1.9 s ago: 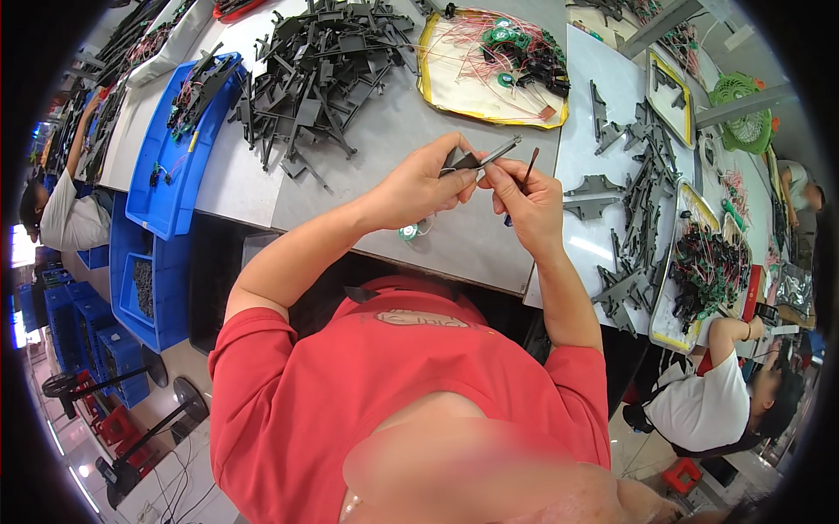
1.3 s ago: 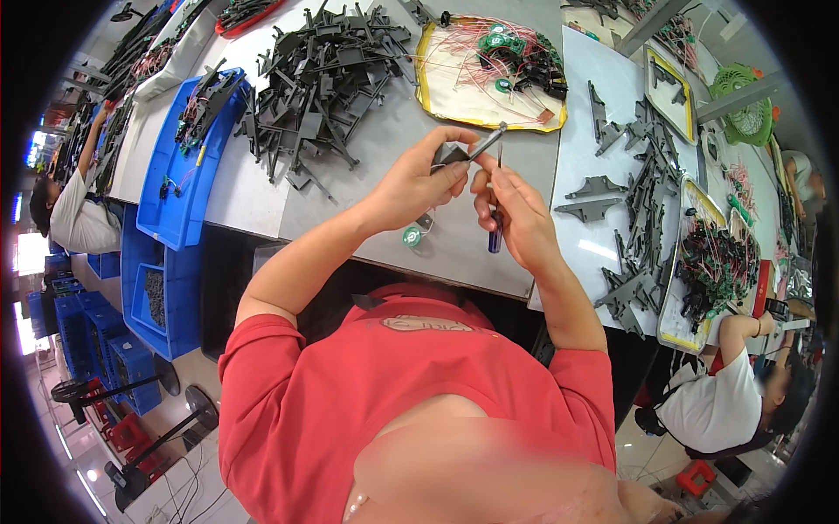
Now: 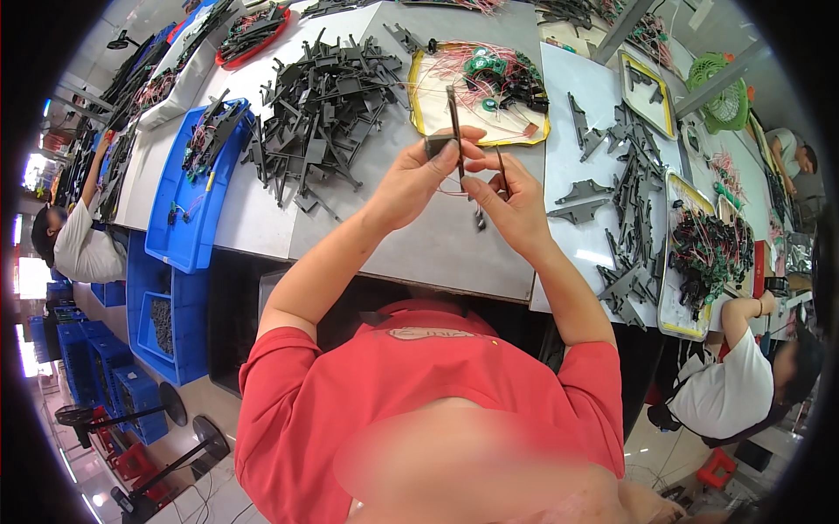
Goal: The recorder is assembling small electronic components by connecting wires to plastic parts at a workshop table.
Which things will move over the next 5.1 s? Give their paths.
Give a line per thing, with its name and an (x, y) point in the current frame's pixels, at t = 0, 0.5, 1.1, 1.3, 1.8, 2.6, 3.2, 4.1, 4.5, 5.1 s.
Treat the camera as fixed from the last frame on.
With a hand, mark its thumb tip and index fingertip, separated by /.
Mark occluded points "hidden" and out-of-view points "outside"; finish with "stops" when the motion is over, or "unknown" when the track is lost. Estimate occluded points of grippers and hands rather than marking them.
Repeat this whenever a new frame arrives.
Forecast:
blue-handled screwdriver: (505, 181) (513, 188) (549, 179) (564, 179) (563, 176) (513, 183) (610, 199) (551, 230) (532, 237) (528, 244)
black plastic bar with tab: (454, 141) (506, 114) (468, 128) (484, 120) (484, 120) (460, 134) (437, 154) (451, 186) (439, 190) (438, 200)
wire harness with green circuit board: (461, 196) (464, 160) (446, 188) (475, 142) (478, 134) (460, 211) (467, 210) (467, 231) (453, 233) (456, 231)
black plastic cover plate: (579, 211) (579, 211) (579, 211) (579, 211) (579, 211) (579, 211) (576, 212) (475, 201) (445, 203) (440, 209)
left hand: (451, 147)/(478, 148) (473, 171)/(464, 119) (465, 157)/(445, 128) (465, 158)/(451, 142) (461, 154)/(463, 145) (462, 126)/(481, 135) (431, 140)/(442, 153) (468, 196)/(476, 188) (454, 201)/(465, 194) (452, 214)/(475, 201)
right hand: (470, 180)/(472, 161) (492, 150)/(488, 144) (509, 160)/(515, 157) (523, 155)/(529, 152) (525, 153)/(521, 154) (472, 180)/(471, 170) (601, 204)/(599, 193) (522, 218)/(526, 199) (503, 220)/(506, 202) (501, 225)/(503, 208)

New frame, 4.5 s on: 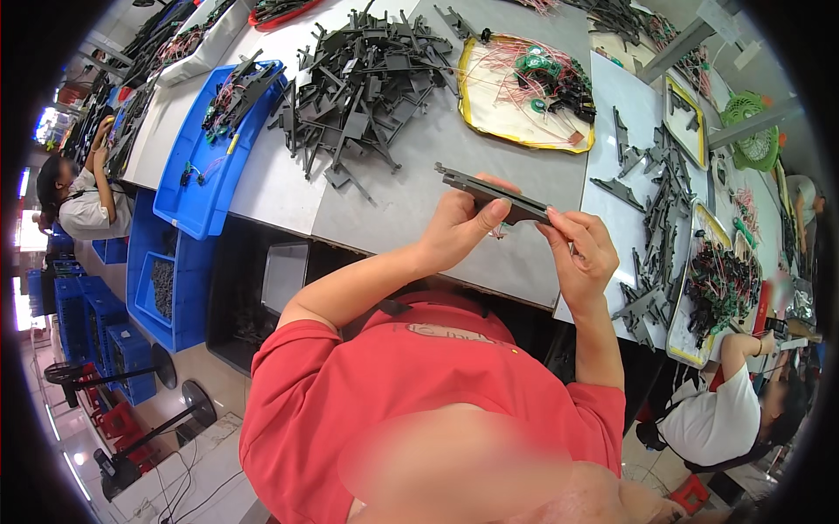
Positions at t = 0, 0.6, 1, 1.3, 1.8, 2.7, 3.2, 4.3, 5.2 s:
blue-handled screwdriver: (573, 249) (570, 255) (583, 250) (591, 255) (568, 264) (583, 184) (564, 209) (542, 235) (578, 226)
black plastic bar with tab: (488, 187) (487, 198) (484, 202) (480, 207) (474, 207) (536, 213) (531, 201) (503, 199) (321, 110)
wire harness with green circuit board: (498, 233) (503, 233) (528, 205) (525, 205) (520, 206) (510, 247) (492, 238) (475, 233) (258, 101)
black plastic cover plate: (505, 204) (502, 209) (509, 212) (511, 218) (501, 220) (557, 221) (548, 210) (517, 200) (319, 110)
left hand: (506, 202)/(514, 195) (505, 215)/(525, 205) (495, 218)/(516, 202) (488, 224)/(514, 205) (485, 223)/(511, 208) (529, 219)/(531, 226) (516, 200)/(513, 219) (521, 161)/(532, 151) (212, 35)/(213, 20)
right hand: (545, 227)/(553, 210) (544, 231)/(553, 216) (541, 245)/(566, 202) (544, 243)/(549, 224) (537, 242)/(542, 228) (568, 155)/(549, 175) (554, 185)/(527, 187) (520, 230)/(511, 212) (573, 187)/(557, 179)

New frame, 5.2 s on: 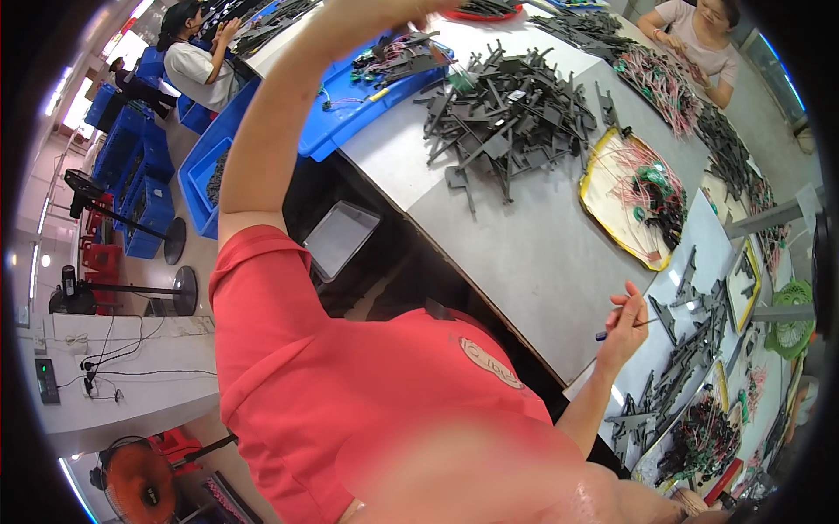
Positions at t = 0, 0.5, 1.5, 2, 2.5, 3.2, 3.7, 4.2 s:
blue-handled screwdriver: (624, 329) (640, 332) (636, 300) (668, 162) (694, 258) (654, 335) (679, 287) hidden
black plastic bar with tab: (476, 116) (424, 61) stops
black plastic cover plate: (481, 121) (427, 67) stops
black plastic bar with tab: hidden hidden (506, 42) (511, 184) (528, 236) (554, 275) (558, 266) (649, 228)
wire harness with green circuit board: hidden hidden hidden (654, 180) (649, 250) (600, 293) (606, 294) (606, 287)
left hand: (462, 1)/outside (366, 102)/(364, 85) (503, 41)/(504, 33) (510, 187)/(520, 159) (527, 225)/(530, 195) (554, 257)/(560, 268) (555, 265)/(575, 258) (658, 216)/(672, 223)
right hand: (637, 295)/(627, 283) (670, 312)/(659, 294) (618, 278)/(608, 280) (656, 165)/(669, 166) (660, 246)/(673, 247) (646, 309)/(641, 308) (656, 267)/(659, 263) (624, 302)/(623, 283)

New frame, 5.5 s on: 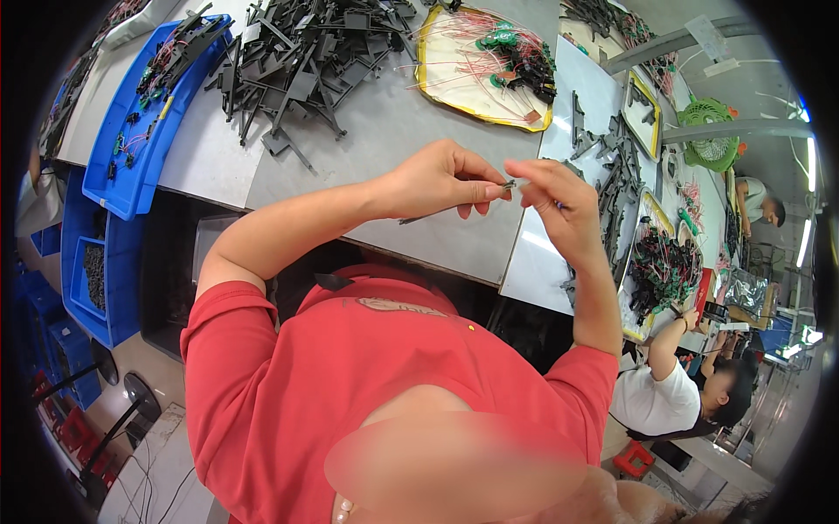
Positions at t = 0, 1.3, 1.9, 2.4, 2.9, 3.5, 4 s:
blue-handled screwdriver: (558, 203) hidden (535, 166) (548, 166) (536, 172) (541, 177) (534, 180)
black plastic bar with tab: (459, 200) (493, 175) (509, 176) (498, 153) (498, 153) (499, 159) (497, 165)
wire harness with green circuit board: (511, 185) (496, 196) (497, 198) (442, 221) (421, 224) stops
left hand: (502, 194)/(503, 202) (498, 178)/(504, 173) (513, 184)/(513, 147) (506, 167)/(511, 172) (507, 164)/(507, 168) (506, 173)/(496, 175) (511, 184)/(499, 180)
right hand: (520, 191)/(508, 176) (536, 201)/(523, 164) (521, 172)/(512, 157) (557, 139)/(532, 124) (532, 155)/(511, 144) (529, 169)/(519, 152) (521, 163)/(519, 162)

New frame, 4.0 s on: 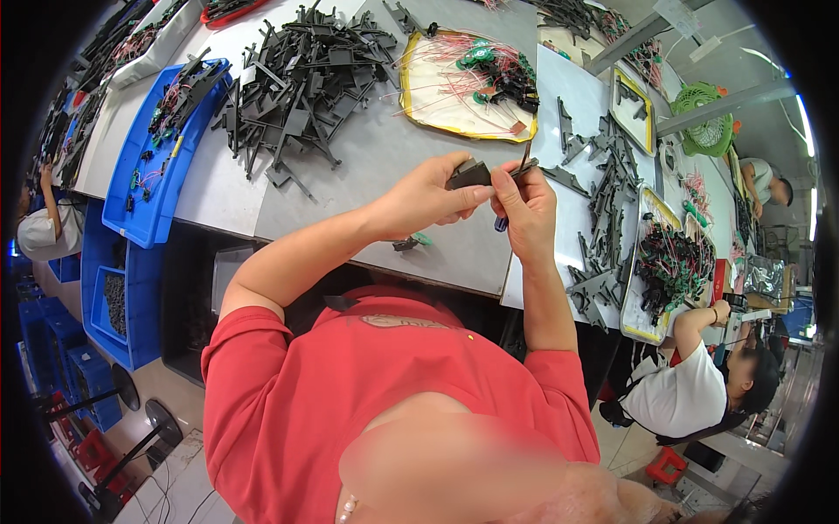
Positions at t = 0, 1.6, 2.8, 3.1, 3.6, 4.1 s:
blue-handled screwdriver: (514, 187) (503, 232) (485, 216) (470, 213) (473, 219) (452, 188)
black plastic bar with tab: (475, 177) (461, 163) (432, 160) (406, 167) (411, 166) (396, 182)
left hand: (489, 193)/(479, 192) (470, 169)/(475, 154) (429, 161)/(432, 182) (413, 175)/(416, 177) (415, 178)/(412, 171) (330, 122)/(422, 173)
right hand: (499, 172)/(498, 172) (504, 198)/(486, 169) (466, 183)/(446, 159) (444, 186)/(422, 166) (443, 188)/(423, 170) (448, 185)/(433, 160)

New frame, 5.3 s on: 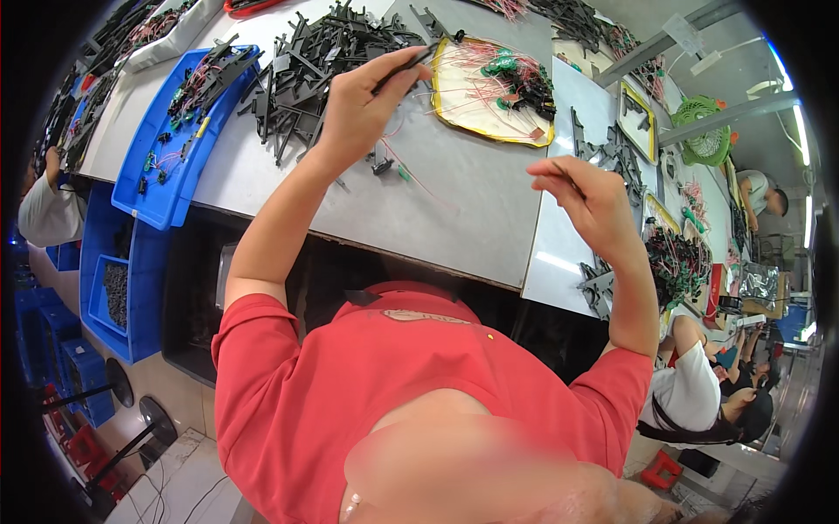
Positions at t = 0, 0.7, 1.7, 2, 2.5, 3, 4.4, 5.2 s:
blue-handled screwdriver: (573, 185) (460, 213) (468, 226) (528, 191) (537, 191) (533, 217) (527, 233) (528, 227)
black plastic bar with tab: (393, 75) (387, 92) (452, 141) (459, 202) (469, 223) (462, 234) (453, 238) (466, 222)
wire harness with green circuit board: (399, 169) (401, 168) (424, 209) (454, 203) (454, 240) (453, 247) (446, 250) (403, 211)
left hand: (411, 73)/(419, 50) (398, 90)/(405, 72) (464, 142)/(473, 129) (483, 182)/(497, 189) (496, 210)/(501, 216) (495, 206)/(502, 221) (491, 217)/(494, 226) (488, 217)/(491, 222)
right hand: (549, 181)/(538, 168) (459, 220)/(463, 211) (450, 226)/(451, 219) (496, 177)/(501, 173) (511, 179)/(514, 180) (508, 203)/(511, 197) (497, 217)/(500, 210) (504, 210)/(499, 208)

